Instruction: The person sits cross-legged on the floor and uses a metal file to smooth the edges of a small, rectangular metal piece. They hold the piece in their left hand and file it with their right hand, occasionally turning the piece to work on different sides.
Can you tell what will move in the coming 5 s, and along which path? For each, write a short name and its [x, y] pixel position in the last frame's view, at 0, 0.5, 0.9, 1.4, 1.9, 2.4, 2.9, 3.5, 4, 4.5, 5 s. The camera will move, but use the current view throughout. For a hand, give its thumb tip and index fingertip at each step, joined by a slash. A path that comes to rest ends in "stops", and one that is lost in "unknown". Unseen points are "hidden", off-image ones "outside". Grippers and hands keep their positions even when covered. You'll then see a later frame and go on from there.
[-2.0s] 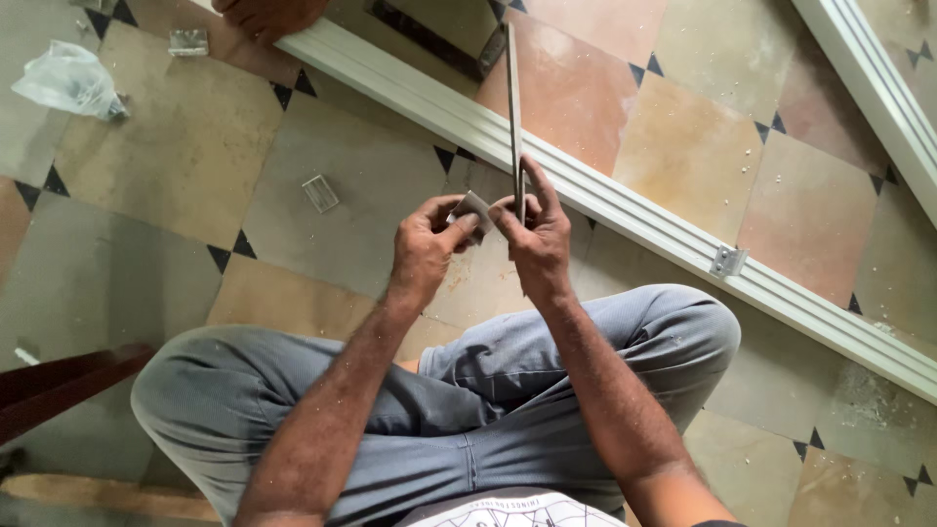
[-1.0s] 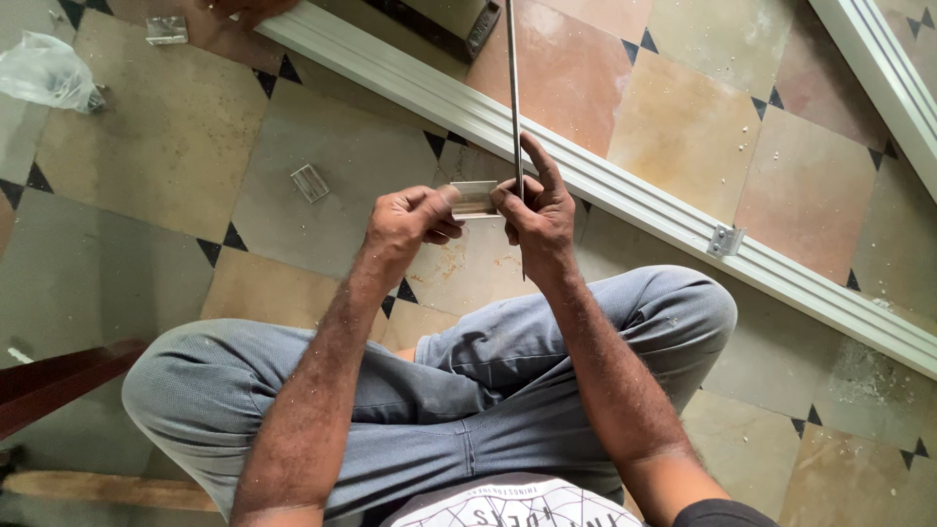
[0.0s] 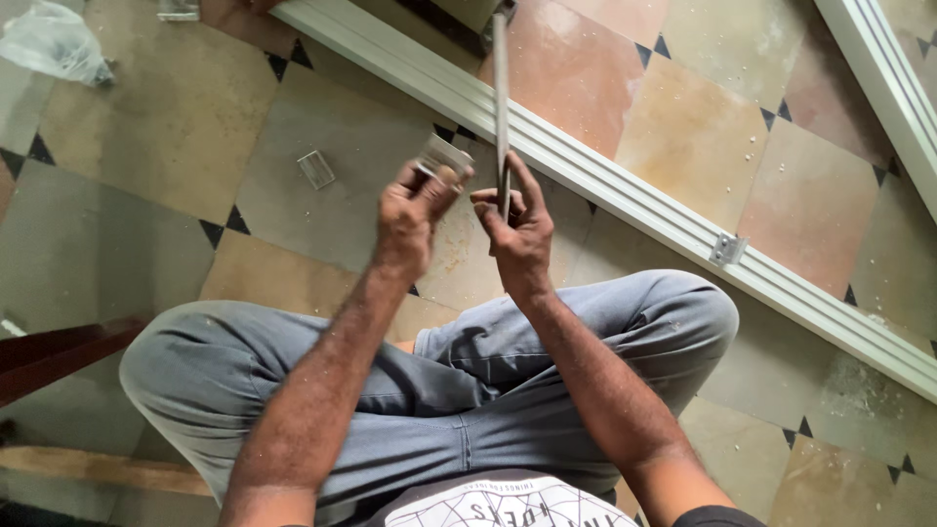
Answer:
long flat metal file: [502, 135] [441, 131] [477, 109] [488, 127] [521, 143] [524, 148] [519, 156] [495, 178] [427, 136] [433, 149] [450, 160]
small metal angle bracket: [445, 162] [430, 159] [457, 174] [453, 190] [481, 199] [484, 191] [487, 193] [487, 209] [421, 156] [409, 148] [375, 159]
left hand: [446, 174]/[451, 168] [431, 163]/[435, 165] [451, 183]/[451, 168] [446, 184]/[451, 173] [453, 208]/[470, 180] [469, 195]/[464, 190] [470, 199]/[472, 187] [502, 231]/[489, 177] [438, 170]/[418, 135] [422, 159]/[391, 122] [384, 159]/[361, 146]
right hand: [480, 206]/[514, 150] [463, 196]/[462, 149] [485, 178]/[489, 124] [479, 207]/[507, 150] [498, 192]/[523, 145] [501, 189]/[526, 145] [501, 191]/[519, 150] [495, 208]/[485, 179] [454, 217]/[456, 163] [467, 231]/[462, 183] [480, 236]/[474, 177]

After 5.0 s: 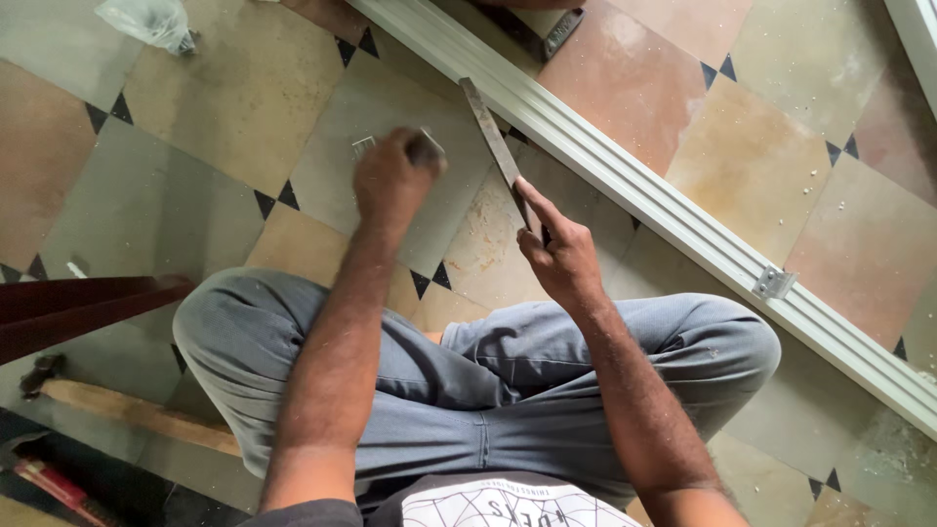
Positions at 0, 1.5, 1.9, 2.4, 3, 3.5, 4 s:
long flat metal file: [502, 158] [488, 194] [490, 196] [491, 181] [476, 182] [461, 171] [458, 167]
small metal angle bracket: [426, 149] [425, 180] [413, 208] [428, 195] hidden hidden [395, 179]
left hand: [435, 150]/[415, 135] [406, 178]/[406, 171] [395, 191]/[401, 189] [424, 187]/[412, 179] [418, 152]/[417, 145] [449, 140]/[434, 133] [466, 140]/[448, 129]
right hand: [523, 237]/[524, 177] [510, 241]/[505, 201] [511, 241]/[505, 203] [507, 232]/[509, 192] [500, 233]/[497, 190] [483, 211]/[475, 170] [474, 197]/[473, 174]

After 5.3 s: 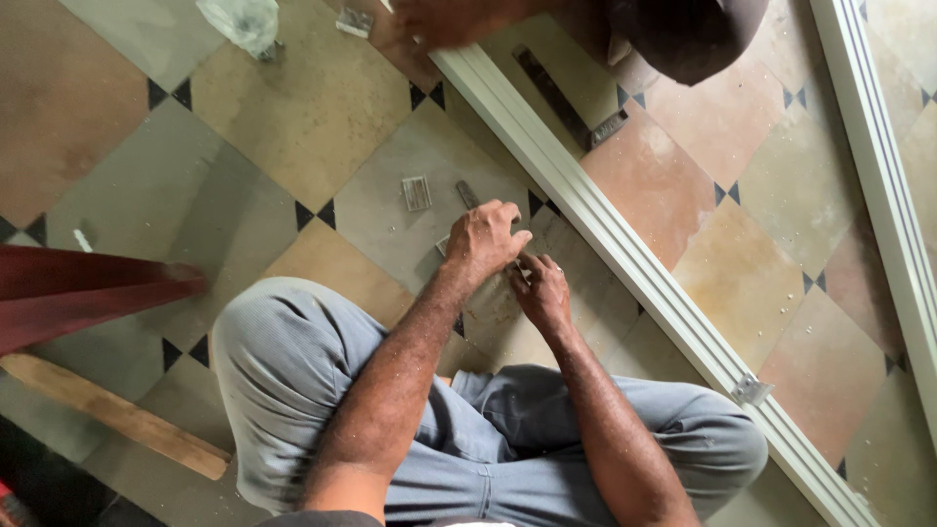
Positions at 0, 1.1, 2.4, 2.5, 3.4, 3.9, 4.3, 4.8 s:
left hand: [526, 235]/[511, 218] [526, 244]/[513, 224] [526, 251]/[513, 229] [524, 251]/[511, 227] [529, 251]/[515, 225] [527, 249]/[514, 223] [527, 250]/[516, 223] [494, 197]/[482, 193]

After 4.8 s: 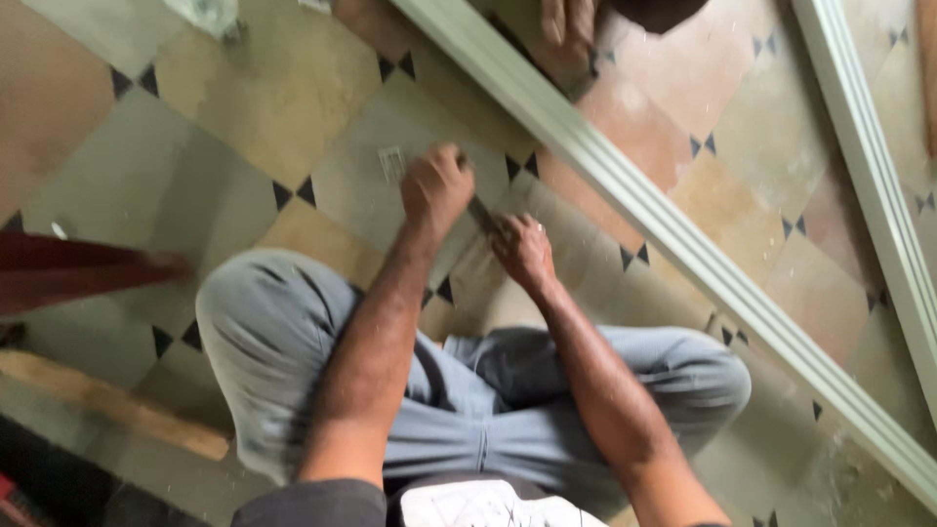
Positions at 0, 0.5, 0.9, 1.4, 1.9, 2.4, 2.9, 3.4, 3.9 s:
small metal angle bracket: [439, 207] [455, 201] [468, 196] [514, 185] [539, 216] [544, 200] [542, 209] [547, 212] [533, 192]
left hand: [466, 164]/[453, 162] [432, 217]/[428, 199] [461, 197]/[455, 190] [491, 178]/[494, 179] [524, 207]/[523, 215] [526, 206]/[525, 213] [529, 219]/[520, 221] [533, 230]/[521, 223] [505, 190]/[504, 166]
right hand: [493, 241]/[496, 218] [513, 241]/[514, 219] [516, 241]/[519, 222] [533, 223]/[537, 204] [542, 205]/[540, 196] [543, 202]/[541, 197] [554, 203]/[544, 205] [562, 201]/[547, 206] [549, 203]/[533, 204]

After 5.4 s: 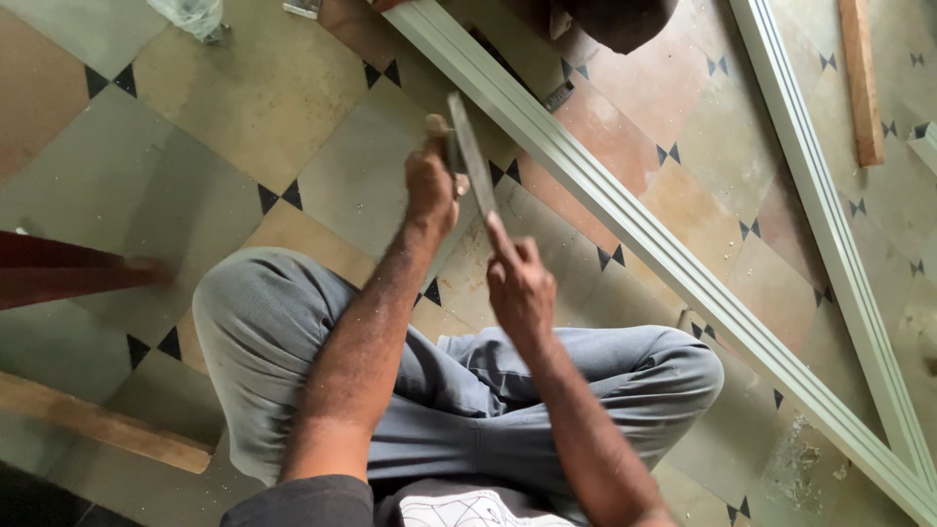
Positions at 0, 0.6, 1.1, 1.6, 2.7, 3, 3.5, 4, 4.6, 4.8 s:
long flat metal file: [480, 187] [516, 112] [526, 112] [518, 119] [541, 188] [514, 189] [463, 160] [471, 146] [467, 152] [509, 241]
small metal angle bracket: [454, 154] [494, 164] [487, 169] [491, 166] [471, 138] [457, 157] [463, 146] [478, 143] [473, 140] [467, 136]
left hand: [426, 122]/[456, 143] [463, 130]/[489, 158] [469, 126]/[484, 157] [466, 126]/[482, 157] [454, 122]/[462, 135] [447, 127]/[449, 128] [450, 130]/[449, 133] [458, 129]/[463, 124] [454, 122]/[452, 122] [441, 112]/[444, 114]
right hand: [495, 258]/[492, 214] [522, 201]/[528, 148] [528, 195]/[538, 138] [521, 215]/[532, 156] [532, 244]/[548, 208] [511, 255]/[529, 213] [488, 235]/[489, 191] [501, 241]/[498, 197] [492, 236]/[494, 196] [523, 288]/[525, 253]

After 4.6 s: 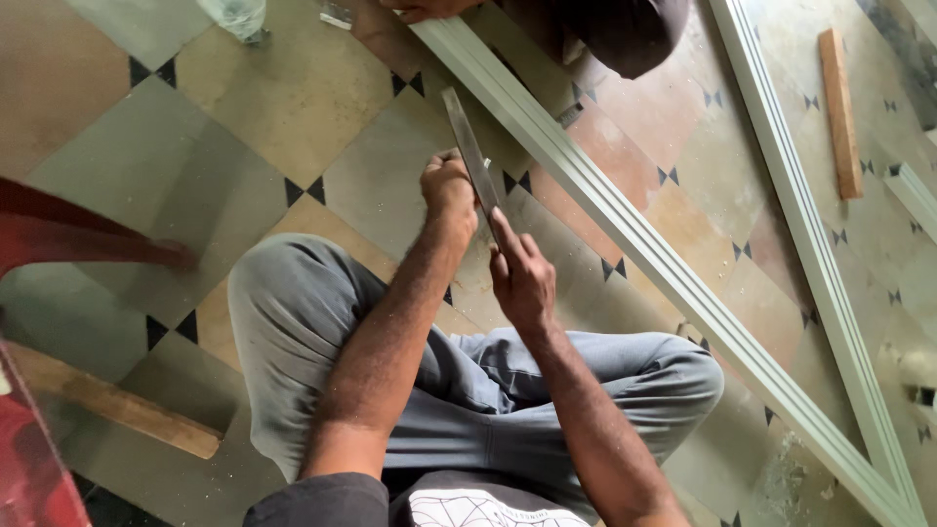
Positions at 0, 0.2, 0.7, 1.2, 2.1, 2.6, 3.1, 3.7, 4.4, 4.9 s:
long flat metal file: [479, 173] [513, 260] [508, 133] [513, 153] [537, 172] [492, 251] [504, 258] stops
small metal angle bracket: [480, 165] [474, 161] [496, 176] [496, 184] [484, 186] [477, 168] [539, 238] [551, 249] stops
left hand: [463, 147]/[461, 147] [452, 137]/[454, 140] [480, 147]/[481, 150] [479, 147]/[483, 156] [472, 152]/[473, 160] [479, 168]/[468, 158] [538, 225]/[540, 228] [540, 233]/[542, 235] [536, 224]/[540, 232] [540, 235]/[536, 240]
right hand: [498, 253]/[502, 215] [524, 305]/[528, 271] [519, 211]/[525, 168] [514, 225]/[525, 178] [531, 227]/[547, 188] [499, 284]/[507, 257] [554, 253]/[559, 237] [568, 246]/[554, 249] stops

